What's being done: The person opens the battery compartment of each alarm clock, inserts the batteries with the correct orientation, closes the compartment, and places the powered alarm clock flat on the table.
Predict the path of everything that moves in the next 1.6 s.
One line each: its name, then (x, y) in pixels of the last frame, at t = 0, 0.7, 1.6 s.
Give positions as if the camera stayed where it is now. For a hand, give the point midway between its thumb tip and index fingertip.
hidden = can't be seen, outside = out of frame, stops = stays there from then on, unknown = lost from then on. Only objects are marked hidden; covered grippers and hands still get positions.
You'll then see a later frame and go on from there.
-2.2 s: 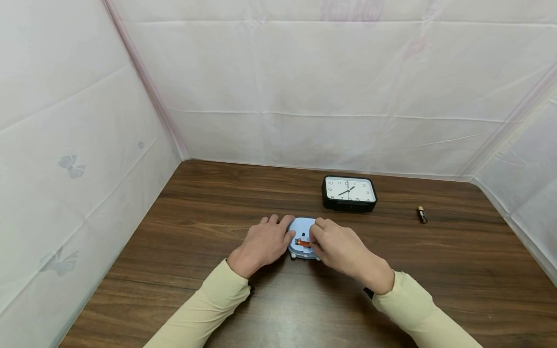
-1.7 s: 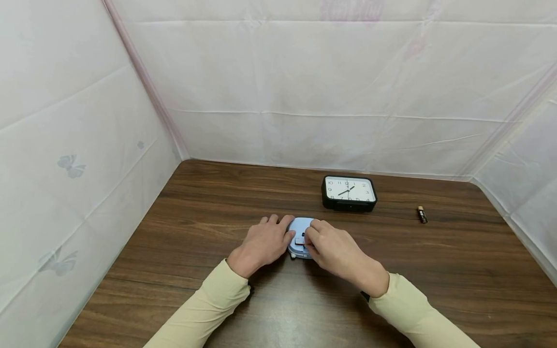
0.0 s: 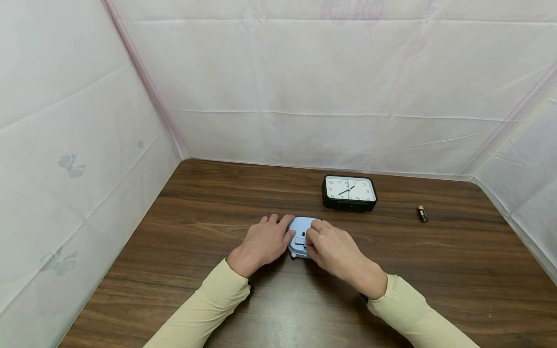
right hand: (305, 248) (305, 247) (312, 233)

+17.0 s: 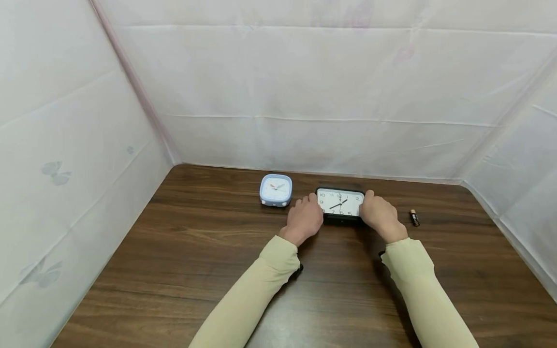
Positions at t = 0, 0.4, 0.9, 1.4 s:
black rectangular alarm clock: (340, 205) (338, 213) (332, 225) (320, 234)
left hand: (309, 206) (307, 217) (298, 230) (284, 239)
right hand: (362, 203) (361, 212) (356, 225) (346, 235)

